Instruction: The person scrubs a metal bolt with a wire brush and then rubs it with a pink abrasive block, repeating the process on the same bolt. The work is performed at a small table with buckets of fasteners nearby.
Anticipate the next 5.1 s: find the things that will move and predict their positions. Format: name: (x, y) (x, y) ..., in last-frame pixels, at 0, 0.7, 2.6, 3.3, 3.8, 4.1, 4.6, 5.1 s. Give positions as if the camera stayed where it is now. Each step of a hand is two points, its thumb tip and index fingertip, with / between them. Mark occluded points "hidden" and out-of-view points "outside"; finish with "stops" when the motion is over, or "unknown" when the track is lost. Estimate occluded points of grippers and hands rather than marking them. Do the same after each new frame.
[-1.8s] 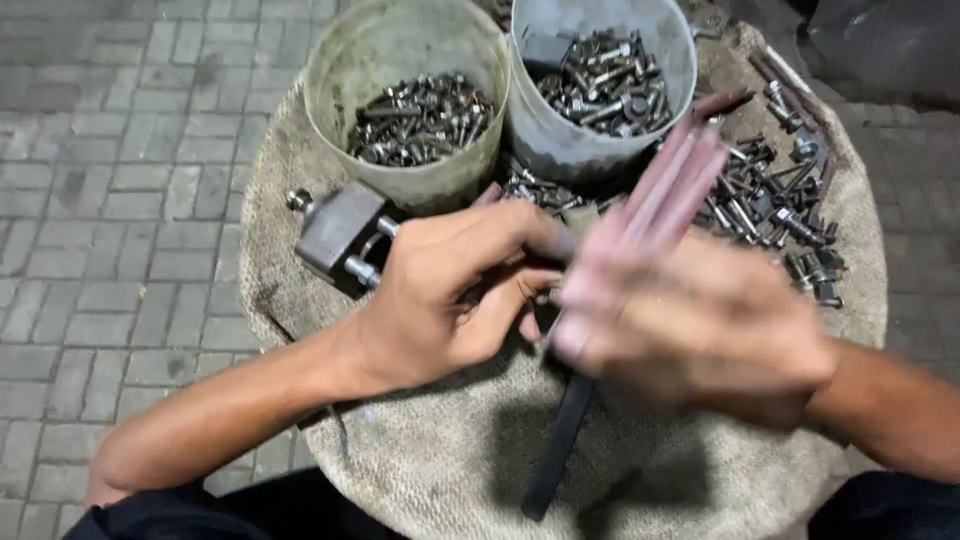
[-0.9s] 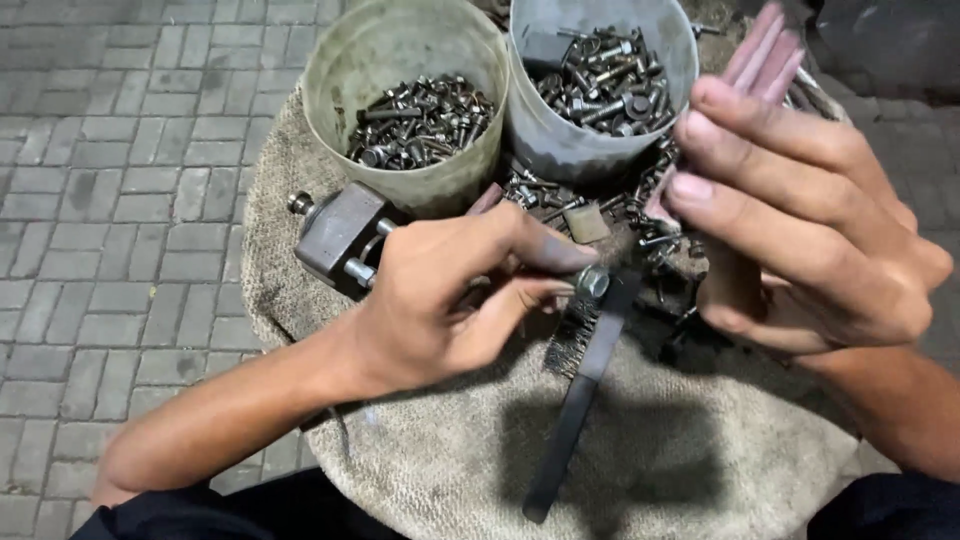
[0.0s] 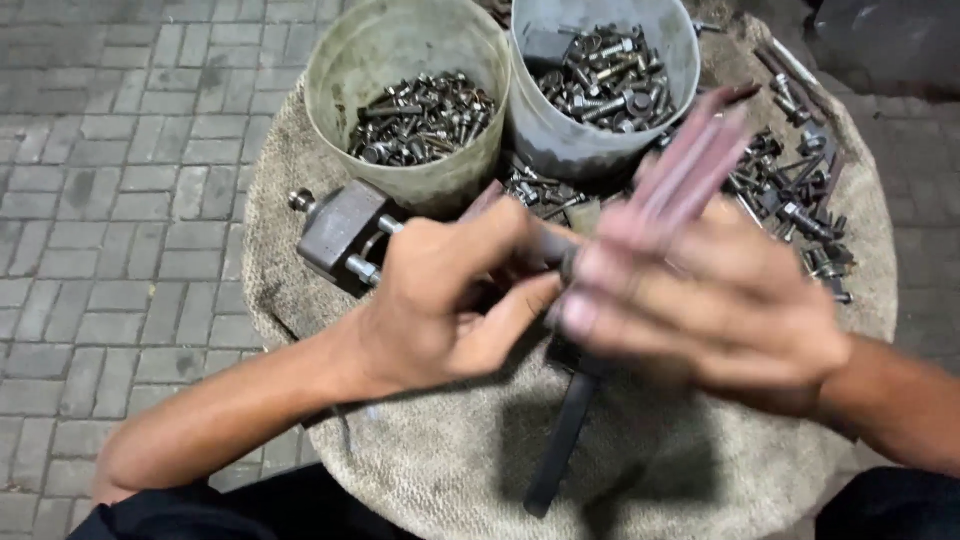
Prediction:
pink rolled abrasive block: (660, 202) (623, 222) (612, 226) (666, 184) (659, 176) (635, 211) (612, 250) (711, 141)
left hand: (547, 280)/(543, 277) (559, 252)/(569, 230) (553, 264)/(552, 245) (556, 279)/(557, 249) (561, 274)/(560, 262) (559, 275)/(563, 255) (553, 273)/(544, 272) (564, 284)/(535, 269)
right hand: (597, 326)/(583, 313) (591, 282)/(566, 276) (606, 263)/(571, 269) (620, 327)/(588, 262) (569, 336)/(531, 333) (592, 294)/(558, 291) (577, 302)/(541, 316) (666, 252)/(633, 226)

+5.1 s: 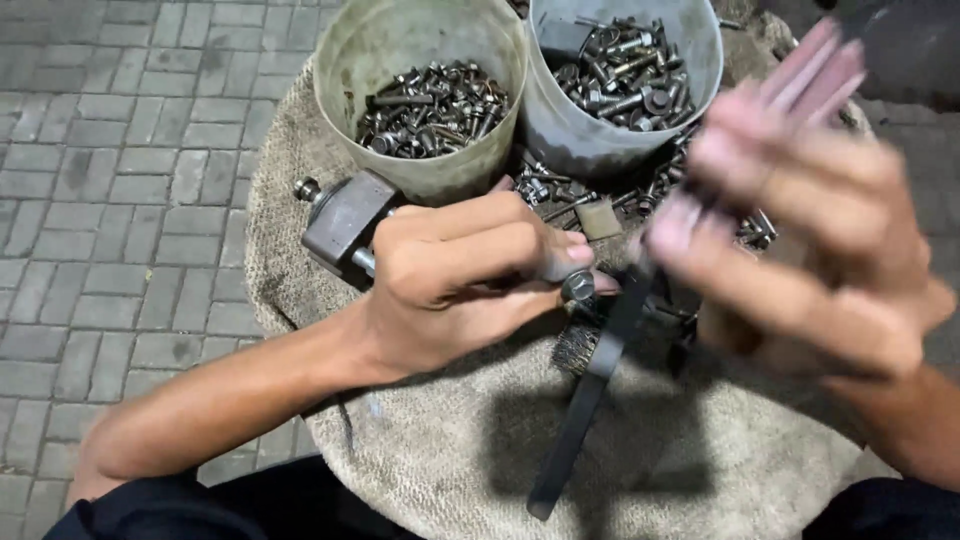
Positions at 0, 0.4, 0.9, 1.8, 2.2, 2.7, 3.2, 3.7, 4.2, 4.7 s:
metal flange bolt: (576, 285) hidden hidden (575, 290) (574, 279) (600, 241) (545, 287) (535, 306) (539, 296) (528, 280)
pink rolled abrasive block: (750, 143) (620, 286) (618, 280) (752, 132) (703, 171) (673, 105) (633, 122) (595, 182) (587, 156) (583, 184)
left hand: (585, 290)/(552, 271) (571, 288)/(534, 286) (575, 283)/(538, 284) (600, 298)/(570, 267) (582, 274)/(561, 264) (607, 249)/(613, 215) (557, 313)/(562, 286) (535, 309)/(558, 290) (544, 322)/(544, 293) (536, 306)/(528, 296)
right hand: (694, 259)/(660, 230) (585, 235)/(611, 246) (575, 335)/(560, 340) (701, 223)/(679, 185) (655, 253)/(655, 226) (624, 143)/(628, 115) (646, 153)/(607, 137) (584, 236)/(573, 206) (571, 204)/(559, 186) (573, 229)/(561, 213)

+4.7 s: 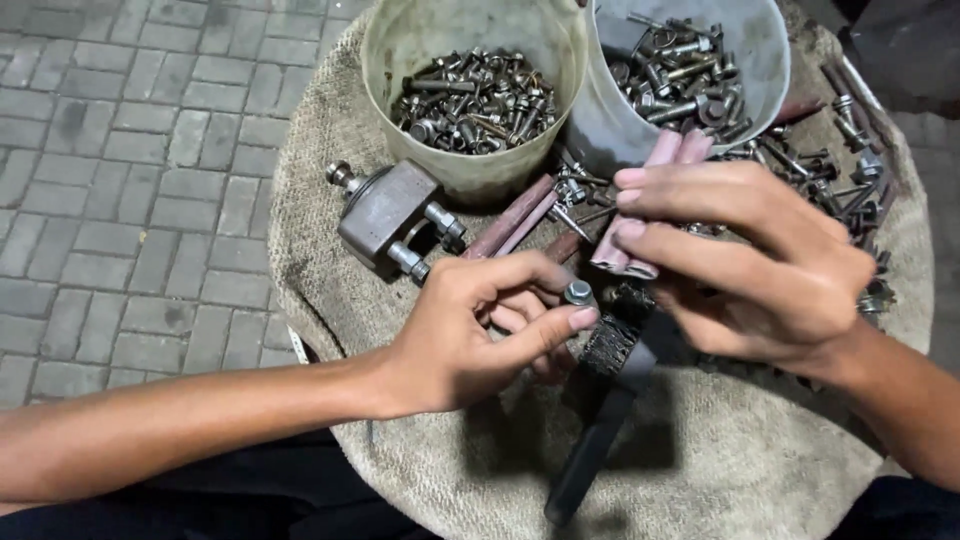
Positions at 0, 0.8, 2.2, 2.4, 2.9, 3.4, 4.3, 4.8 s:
metal flange bolt: (578, 294) (566, 288) (560, 300) (560, 300) (559, 308) (556, 316) (561, 307) (564, 312)
pink rolled abrasive block: (653, 202) (638, 243) (627, 244) (631, 243) (630, 247) (619, 258) (623, 250) (611, 265)
left hand: (586, 322)/(575, 309) (569, 316)/(579, 294) (570, 323)/(551, 331) (569, 324)/(556, 335) (573, 329)/(556, 341) (573, 337)/(556, 347) (574, 339)/(564, 349) (567, 331)/(561, 344)
right hand: (633, 247)/(627, 230) (611, 314)/(596, 301) (590, 312)/(586, 294) (586, 319)/(587, 299) (603, 326)/(589, 302) (594, 325)/(584, 305) (596, 346)/(585, 307) (587, 345)/(574, 321)

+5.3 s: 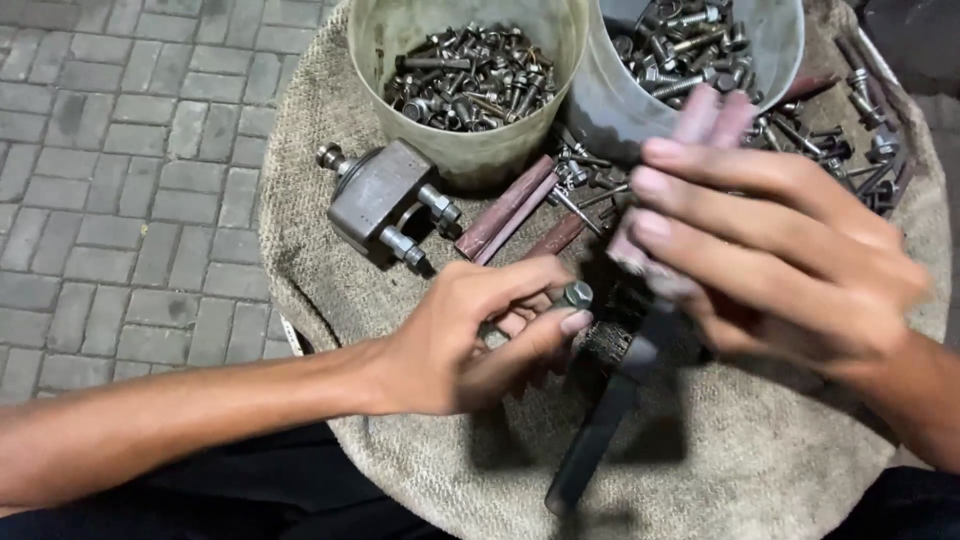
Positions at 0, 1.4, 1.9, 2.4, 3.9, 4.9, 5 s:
pink rolled abrasive block: (686, 187) (617, 267) (616, 271) (616, 252) (647, 229) (677, 164) (674, 172)
left hand: (582, 322)/(569, 326) (560, 332)/(601, 305) (572, 320)/(569, 321) (560, 314)/(551, 329) (564, 320)/(567, 316) (570, 324)/(597, 324) (570, 321)/(597, 321)
right hand: (653, 266)/(631, 218) (587, 346)/(570, 338) (590, 351)/(566, 331) (578, 257)/(591, 263) (595, 292)/(592, 279) (632, 316)/(626, 249) (629, 320)/(634, 245)

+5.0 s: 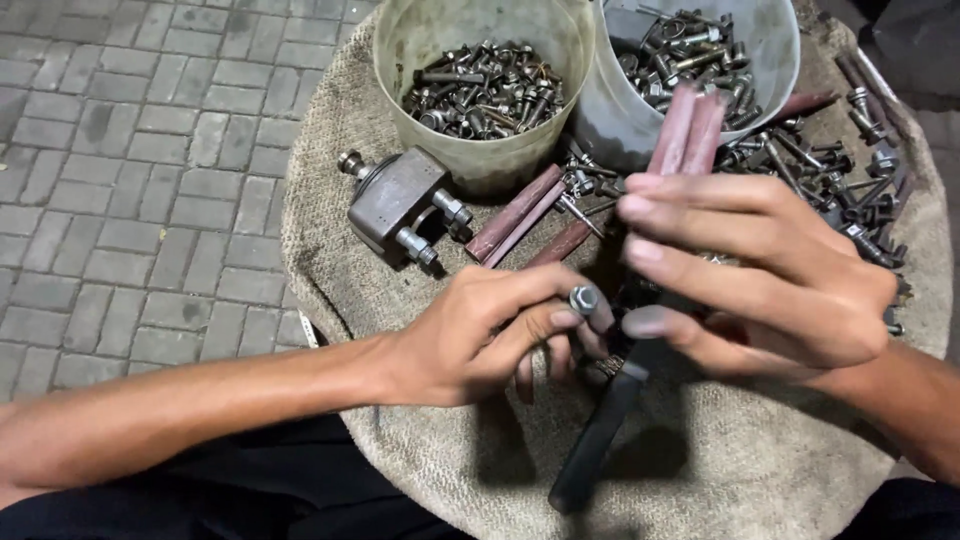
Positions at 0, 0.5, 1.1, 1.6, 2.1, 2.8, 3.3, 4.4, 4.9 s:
pink rolled abrasive block: (672, 180) (661, 220) (623, 261) (607, 280) (600, 289) (599, 263) (589, 278) (596, 283) (638, 259)
left hand: (576, 317)/(602, 319) (579, 312)/(595, 313) (567, 324)/(558, 344) (565, 322)/(559, 340) (564, 324)/(559, 323) (576, 328)/(547, 327) (579, 329)/(553, 319) (568, 310)/(561, 314) (556, 306)/(558, 303)
right hand: (631, 316)/(636, 246) (632, 291)/(639, 259) (611, 349)/(602, 299) (617, 347)/(596, 286) (600, 364)/(579, 292) (581, 327)/(571, 308) (618, 376)/(573, 310) (615, 360)/(587, 306) (594, 330)/(595, 300)

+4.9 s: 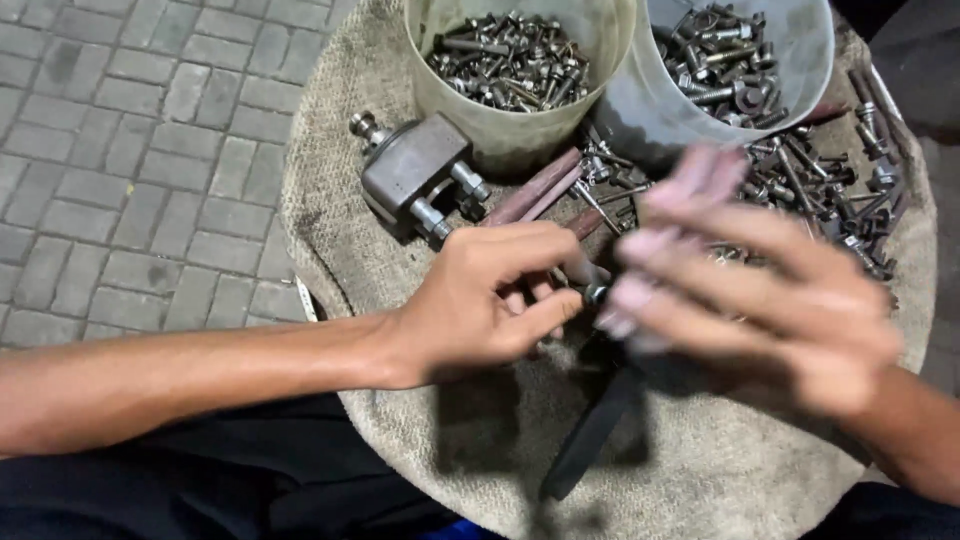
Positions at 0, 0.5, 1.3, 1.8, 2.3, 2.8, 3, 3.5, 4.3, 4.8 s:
pink rolled abrasive block: (672, 245) (619, 252) (634, 248) (627, 266) (695, 201) (712, 194) (708, 200) (682, 232) (653, 309) (664, 293)
left hand: (577, 288)/(580, 286) (562, 282)/(554, 292) (567, 289)/(542, 302) (570, 290)/(554, 298) (586, 292)/(552, 304) (590, 287)/(547, 298) (594, 290)/(561, 295) (590, 291)/(556, 288) (597, 300)/(571, 290) (598, 304)/(582, 289)
right hand: (616, 315)/(625, 284) (620, 340)/(603, 268) (606, 321)/(597, 298) (621, 336)/(621, 279) (661, 277)/(650, 234) (690, 287)/(686, 228) (686, 290)/(677, 233) (669, 305)/(642, 259) (628, 327)/(627, 280) (605, 308)/(621, 284)

